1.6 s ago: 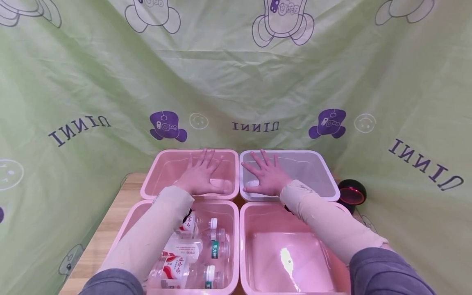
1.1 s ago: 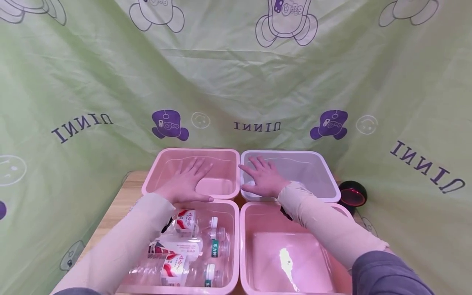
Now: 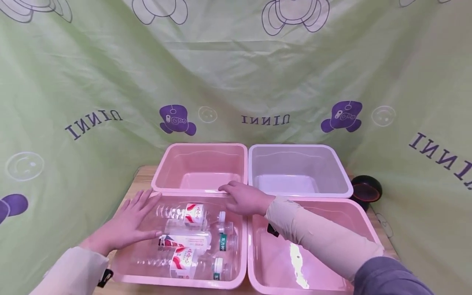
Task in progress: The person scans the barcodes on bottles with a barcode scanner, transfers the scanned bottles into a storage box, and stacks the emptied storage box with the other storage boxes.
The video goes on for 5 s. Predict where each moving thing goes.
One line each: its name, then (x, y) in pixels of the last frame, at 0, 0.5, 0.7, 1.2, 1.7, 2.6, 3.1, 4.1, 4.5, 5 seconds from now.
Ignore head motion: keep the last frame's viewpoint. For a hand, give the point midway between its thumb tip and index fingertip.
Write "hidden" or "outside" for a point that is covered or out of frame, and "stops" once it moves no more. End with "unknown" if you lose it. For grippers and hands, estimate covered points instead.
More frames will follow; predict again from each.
clear water bottle with red and white label: (189, 214) (189, 214) (189, 214) (189, 213) (188, 207) (228, 197) (222, 196) (230, 202) (233, 208) (235, 201)
left hand: (158, 212) (149, 231) (149, 232) (151, 234) stops
right hand: (221, 198) (212, 212) (210, 211) (211, 217) (215, 204) (226, 191) (214, 187) (221, 195) (222, 211) (227, 191)

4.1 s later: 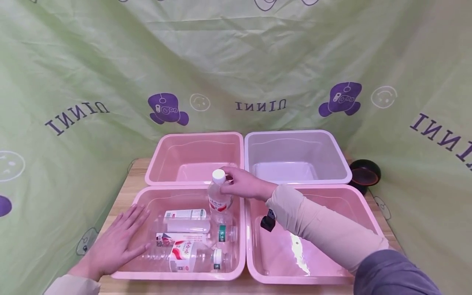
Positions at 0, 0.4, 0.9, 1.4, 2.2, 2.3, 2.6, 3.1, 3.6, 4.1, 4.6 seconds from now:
clear water bottle with red and white label: (220, 202) (222, 207) (222, 195) (239, 169) (292, 153) (310, 139) (339, 134) (381, 147) (397, 158) (380, 173) (372, 180)
right hand: (217, 188) (218, 204) (223, 184) (257, 152) (311, 137) (328, 127) (357, 120) (400, 129) (417, 143) (393, 158) (381, 167)

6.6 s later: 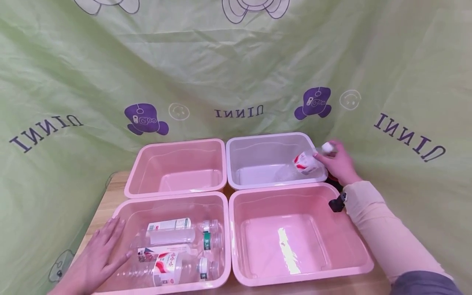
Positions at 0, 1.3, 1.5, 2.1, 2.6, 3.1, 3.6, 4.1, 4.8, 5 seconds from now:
clear water bottle with red and white label: (303, 164) (274, 182) stops
clear water bottle with red and white label: (164, 269) (164, 269) (164, 269) (164, 269) (162, 269) (162, 254) (206, 228) (211, 252) (238, 179) (254, 174)
right hand: (322, 149) (217, 198) (198, 210) (191, 247) (191, 266) (192, 239) (203, 194) (205, 239) (254, 159) (268, 153)

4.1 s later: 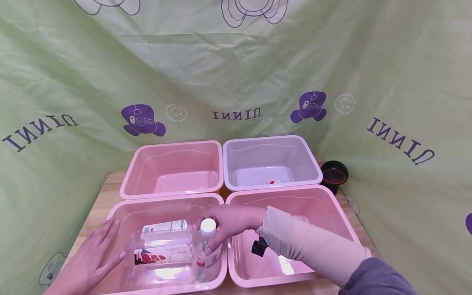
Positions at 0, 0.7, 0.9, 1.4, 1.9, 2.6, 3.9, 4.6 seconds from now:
clear water bottle with red and white label: (208, 252) (236, 180) (252, 175) (296, 172) (336, 146) (357, 164) (335, 180) (347, 139)
right hand: (203, 240) (252, 160) (266, 155) (312, 144) (358, 126) (370, 146) (342, 168) (367, 126)

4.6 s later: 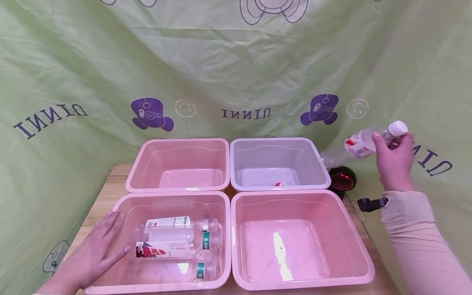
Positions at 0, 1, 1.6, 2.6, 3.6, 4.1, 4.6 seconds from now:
clear water bottle with red and white label: (360, 145) (286, 174) (269, 174) stops
right hand: (382, 132) (301, 171) (240, 192) (186, 262) (180, 261) (184, 245) unknown

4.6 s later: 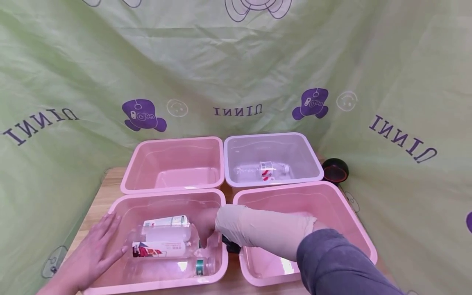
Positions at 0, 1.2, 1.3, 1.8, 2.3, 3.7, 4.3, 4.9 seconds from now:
clear tea bottle with green neck band and red picture label: hidden (194, 206) (192, 207) (187, 206) (197, 187) (326, 136) (365, 136) (369, 150)

